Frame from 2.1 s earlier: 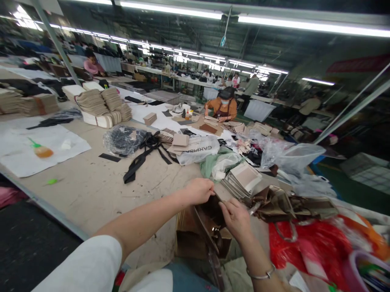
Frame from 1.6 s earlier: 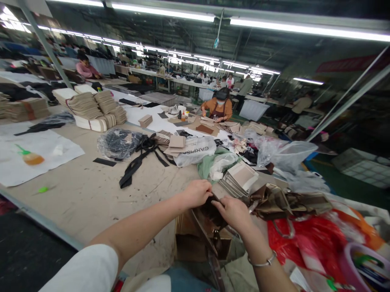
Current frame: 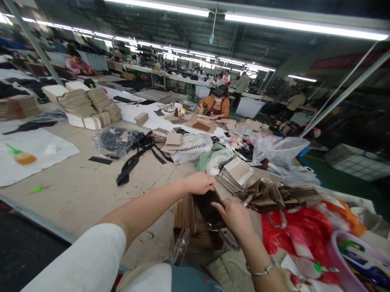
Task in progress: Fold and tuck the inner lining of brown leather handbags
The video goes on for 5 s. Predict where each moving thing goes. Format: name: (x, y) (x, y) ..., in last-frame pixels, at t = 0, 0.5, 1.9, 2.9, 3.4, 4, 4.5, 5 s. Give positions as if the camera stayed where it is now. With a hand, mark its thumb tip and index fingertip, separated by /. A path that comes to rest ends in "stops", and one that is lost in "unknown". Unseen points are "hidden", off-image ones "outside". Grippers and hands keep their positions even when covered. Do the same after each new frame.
left hand: (213, 190)/(211, 189) (213, 189)/(210, 187) (207, 189)/(211, 187) (212, 185)/(210, 185) (211, 187)/(216, 176) (204, 185)/(203, 182) (205, 187)/(203, 187) (205, 182)/(203, 182)
right hand: (215, 203)/(223, 210) (214, 196)/(219, 202) (213, 192)/(216, 199) (211, 193)/(218, 200) (214, 187)/(215, 194) (214, 188)/(216, 195) (215, 187)/(216, 194) (216, 185)/(216, 191)

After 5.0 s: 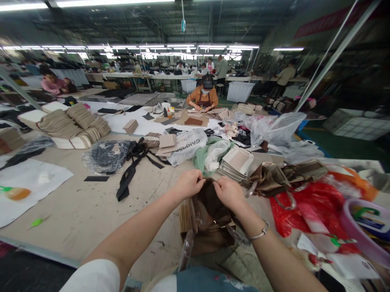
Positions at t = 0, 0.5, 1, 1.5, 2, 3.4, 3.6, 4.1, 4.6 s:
brown leather handbag: (210, 213) (211, 212) (210, 213) (209, 212) (207, 215) (206, 227) stops
left hand: (203, 181)/(200, 182) (202, 180)/(200, 182) (201, 180)/(199, 181) (202, 180)/(200, 181) (192, 189)/(194, 185) (199, 192)/(202, 187) (201, 189)/(202, 186) (201, 187)/(203, 188) (203, 200)/(203, 178)
right hand: (215, 183)/(216, 189) (214, 182)/(216, 188) (208, 189)/(209, 184) (207, 180)/(209, 183) (209, 180)/(211, 185) (213, 191)/(207, 184) (212, 190)/(204, 186) (211, 190)/(206, 189) (207, 191)/(204, 191)

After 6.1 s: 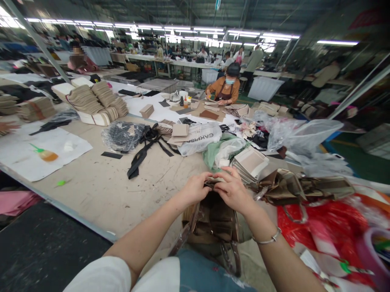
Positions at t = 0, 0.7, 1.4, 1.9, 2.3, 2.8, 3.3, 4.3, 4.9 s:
brown leather handbag: (213, 219) (214, 218) (215, 219) (216, 218) (219, 216) (219, 216) (219, 215) (218, 212) (218, 212)
left hand: (209, 189)/(215, 177) (212, 185)/(218, 184) (212, 190)/(214, 194) (213, 187)/(214, 189) (213, 184)/(212, 187) (211, 183)/(212, 186) (212, 181)/(212, 184) (215, 180)/(216, 180) (217, 179)/(221, 172)
right hand: (218, 188)/(215, 192) (219, 185)/(215, 186) (223, 192)/(214, 190) (223, 193)/(219, 194) (222, 188)/(219, 175) (223, 185)/(218, 183) (222, 183)/(221, 186) (221, 180)/(217, 178) (223, 177)/(221, 179)

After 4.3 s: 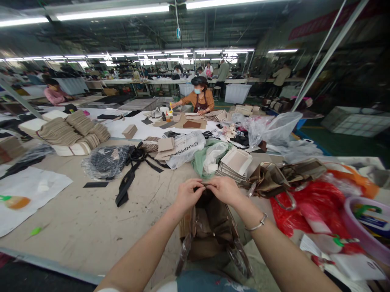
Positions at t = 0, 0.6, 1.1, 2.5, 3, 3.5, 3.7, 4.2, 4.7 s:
brown leather handbag: (210, 221) (210, 220) (212, 219) (215, 217) (214, 217) (217, 216) stops
left hand: (202, 188)/(203, 188) (204, 187)/(206, 179) (203, 182)/(206, 179) (205, 180)/(207, 179) (205, 183)/(205, 177) (202, 181)/(204, 178) (201, 182)/(204, 177) (204, 186)/(205, 179) (206, 178)/(208, 179)
right hand: (208, 187)/(204, 185) (209, 184)/(208, 186) (210, 183)/(209, 185) (211, 180)/(209, 182) (212, 180)/(210, 181) (212, 179)/(211, 181) (207, 181)/(208, 178) (209, 182)/(209, 183) (206, 184)/(208, 181)

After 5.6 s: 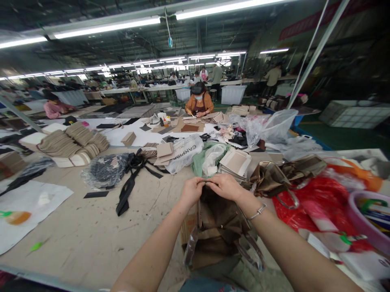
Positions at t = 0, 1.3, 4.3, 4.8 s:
brown leather handbag: (218, 222) (223, 211) hidden (185, 187)
right hand: (208, 185)/(206, 183) (216, 184)/(219, 188) unknown

